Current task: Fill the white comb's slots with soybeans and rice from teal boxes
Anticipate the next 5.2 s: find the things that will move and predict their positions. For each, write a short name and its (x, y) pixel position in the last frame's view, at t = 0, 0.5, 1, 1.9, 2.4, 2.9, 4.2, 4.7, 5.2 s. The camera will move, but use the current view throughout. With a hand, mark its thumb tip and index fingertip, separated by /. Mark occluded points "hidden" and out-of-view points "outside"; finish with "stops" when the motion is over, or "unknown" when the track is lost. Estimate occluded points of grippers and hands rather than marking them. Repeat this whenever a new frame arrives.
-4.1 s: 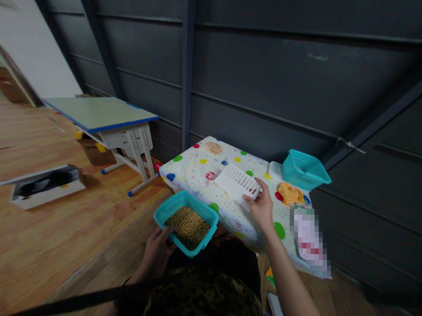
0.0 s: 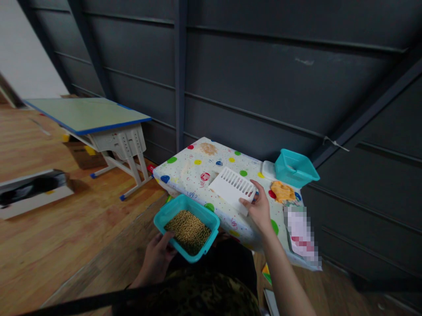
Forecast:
white slotted plastic comb: (232, 189) (226, 198) (244, 190) (231, 173) (227, 175) (223, 178) (216, 182) (216, 191) (214, 202)
right hand: (240, 198)/(249, 182) (235, 207)/(245, 190) (249, 200)/(262, 186) (237, 182)/(245, 166) (234, 183)/(242, 169) (231, 185)/(238, 171) (225, 191)/(233, 174) (225, 199)/(232, 180) (223, 210)/(232, 192)

